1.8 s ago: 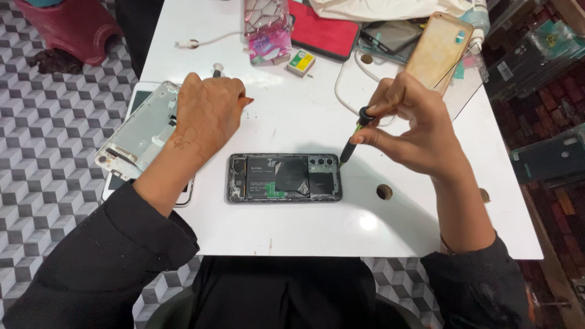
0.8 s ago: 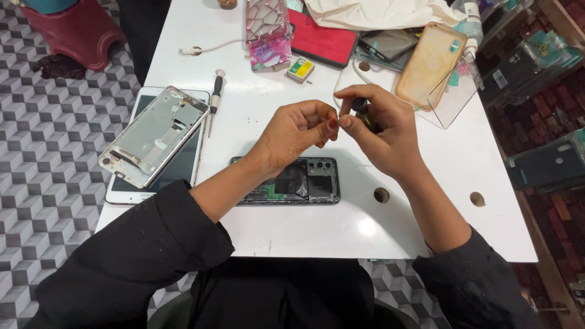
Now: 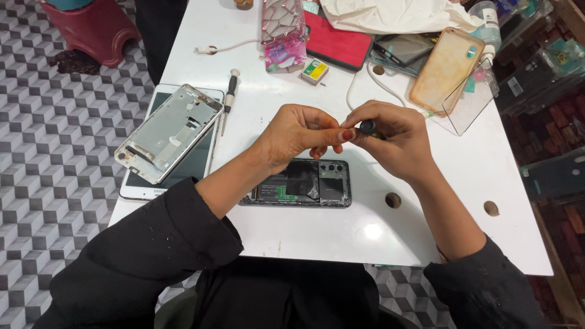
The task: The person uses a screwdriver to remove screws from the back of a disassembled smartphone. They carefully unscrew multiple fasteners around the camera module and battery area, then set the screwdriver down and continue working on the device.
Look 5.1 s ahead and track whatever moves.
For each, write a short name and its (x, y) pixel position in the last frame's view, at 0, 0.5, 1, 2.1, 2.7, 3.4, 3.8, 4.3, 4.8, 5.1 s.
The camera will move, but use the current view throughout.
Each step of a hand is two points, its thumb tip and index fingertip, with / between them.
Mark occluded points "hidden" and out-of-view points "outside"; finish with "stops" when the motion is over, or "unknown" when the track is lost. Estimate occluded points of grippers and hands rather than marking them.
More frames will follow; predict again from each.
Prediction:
black and green screwdriver: (373, 131) (377, 139) (390, 119) (368, 170) (367, 166) (366, 158) (371, 158) (370, 160) (373, 150) (380, 122)
black smartphone with back removed: (295, 183) (295, 183) (295, 183) (296, 180) (299, 172) (300, 166) stops
left hand: (346, 134)/(342, 138) (350, 140)/(342, 140) (338, 186)/(333, 144) (311, 210)/(334, 158) (315, 198)/(334, 148) (322, 190)/(330, 139) (320, 190)/(330, 139) (320, 189)/(329, 140) (320, 190)/(329, 139) (316, 193)/(330, 140)
right hand: (347, 136)/(349, 128) (349, 137)/(351, 129) (367, 118)/(365, 115) (347, 188)/(343, 187) (351, 182)/(344, 178) (350, 170)/(350, 164) (357, 174)/(352, 164) (353, 178)/(350, 167) (355, 160)/(349, 144) (382, 113)/(396, 79)

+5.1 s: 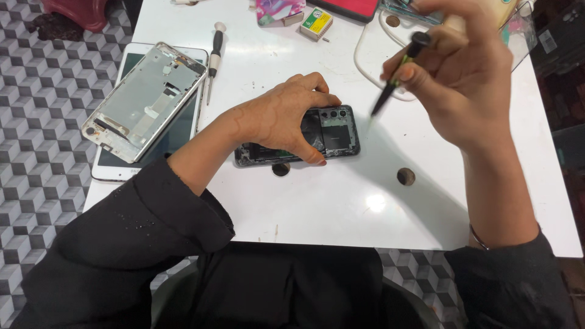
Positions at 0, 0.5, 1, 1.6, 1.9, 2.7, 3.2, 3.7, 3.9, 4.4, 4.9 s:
black and green screwdriver: (395, 80) (381, 107) (380, 114) (383, 133) (381, 126) (381, 156) (377, 160) (381, 140) (381, 145) (388, 132) (386, 140)
left hand: (319, 166)/(333, 105) (317, 170)/(335, 108) (316, 168)/(336, 108) (317, 169)/(335, 109) (317, 170)/(333, 111) (316, 176)/(335, 118) (312, 88)/(310, 61) (242, 74)/(244, 77) (246, 74)/(250, 78) (254, 83)/(257, 87) (283, 73)/(281, 68)
right hand: (398, 68)/(419, 21) (388, 82)/(428, 74) (394, 92)/(433, 92) (392, 126)/(421, 119) (393, 113)/(425, 116) (409, 161)/(430, 157) (406, 153)/(409, 152) (394, 135)/(410, 124) (397, 144)/(413, 133) (399, 133)/(428, 112) (394, 144)/(421, 123)

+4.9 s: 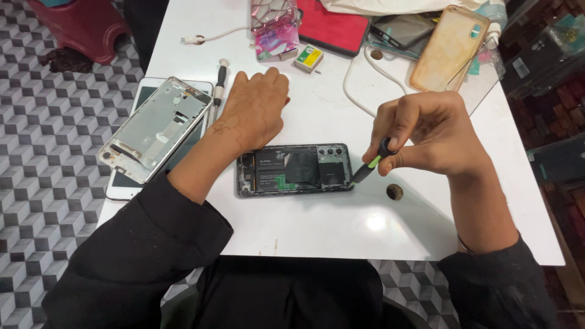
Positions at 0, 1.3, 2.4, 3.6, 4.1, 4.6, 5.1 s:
black and green screwdriver: (373, 163) (361, 117) (358, 115) (280, 129) (296, 115) (288, 124) (278, 142)
left hand: (281, 102)/(280, 98) (303, 80)/(305, 87) (321, 120)/(314, 121) (248, 176)/(214, 157) (251, 174)/(214, 156) (251, 177)/(214, 153) (251, 175)/(217, 150)
right hand: (380, 166)/(402, 148) (330, 131)/(334, 96) (319, 116)/(322, 107) (281, 139)/(267, 130) (283, 121)/(274, 116) (279, 130)/(275, 125) (277, 152)/(268, 147)

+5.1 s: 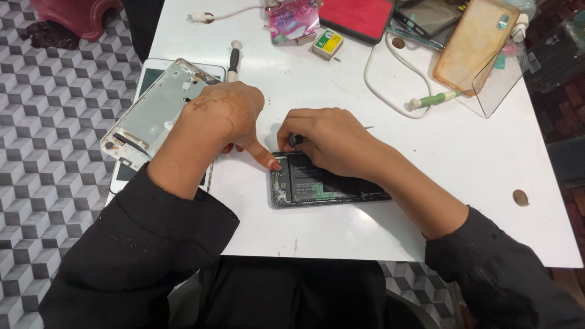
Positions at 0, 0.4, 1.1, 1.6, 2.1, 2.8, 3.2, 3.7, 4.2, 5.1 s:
black and green screwdriver: (299, 140) (298, 145) (307, 141) (302, 142) (301, 138) (320, 96) (323, 115) (310, 115) stops
left hand: (269, 174)/(232, 146) (269, 175)/(232, 147) (269, 176)/(233, 147) (270, 175)/(231, 147) (269, 176)/(230, 148) (270, 176)/(231, 148) (271, 179)/(230, 149) (272, 180)/(230, 150) (271, 180)/(228, 151) (246, 147)/(232, 128)
right hand: (298, 151)/(289, 145) (297, 152)/(285, 149) (291, 152)/(282, 144) (289, 154)/(287, 151) (287, 151)/(284, 148) (306, 108)/(298, 102) (327, 107)/(342, 80) (309, 132)/(324, 76) (308, 129)/(332, 78) (299, 129)/(339, 77)

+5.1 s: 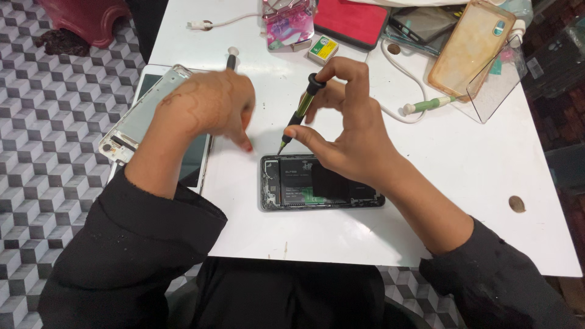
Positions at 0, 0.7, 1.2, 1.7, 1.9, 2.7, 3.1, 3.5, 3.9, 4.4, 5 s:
black and green screwdriver: (300, 111) (299, 111) (299, 110) (281, 134) (285, 130) (303, 119) (306, 112) (291, 121) (283, 132) (286, 138) (296, 125)
left hand: (243, 147)/(229, 128) (244, 97)/(257, 100) (246, 98)/(257, 100) (250, 97)/(259, 85) (252, 89)/(260, 72) (239, 99)/(250, 99) (241, 101)/(243, 102) (238, 101)/(245, 106) (250, 99)/(257, 87) (245, 95)/(256, 87) (256, 92)/(242, 98)
right hand: (289, 128)/(325, 77) (297, 112)/(321, 76) (297, 112)/(321, 74) (287, 139)/(297, 112) (283, 145)/(305, 113) (297, 123)/(319, 101) (300, 111)/(326, 86) (298, 128)/(301, 97) (291, 141)/(294, 108) (292, 142)/(295, 130) (294, 138)/(307, 106)

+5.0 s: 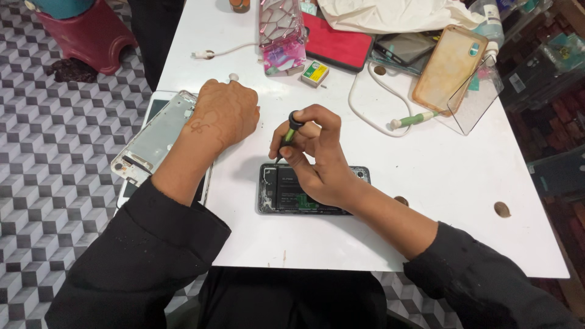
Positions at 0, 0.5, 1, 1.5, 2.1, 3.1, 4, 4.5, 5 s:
black and green screwdriver: (288, 136) (279, 131) (283, 135) (285, 139) (277, 149) (279, 145) (346, 91) (345, 115) (332, 115)
left hand: (254, 109)/(241, 115) (260, 115)/(250, 112) (250, 100)/(243, 95) (253, 96)/(245, 96) (255, 92)/(247, 92) (252, 93)/(254, 93) (300, 100)/(296, 91) (308, 124)/(306, 112) (308, 134)/(300, 125)
right hand: (287, 148)/(297, 119) (286, 147)/(288, 111) (285, 146)/(295, 122) (288, 141)/(296, 120) (269, 160)/(286, 137) (279, 145)/(290, 128) (336, 90)/(344, 64) (309, 119)/(308, 107) (307, 125)/(310, 123)

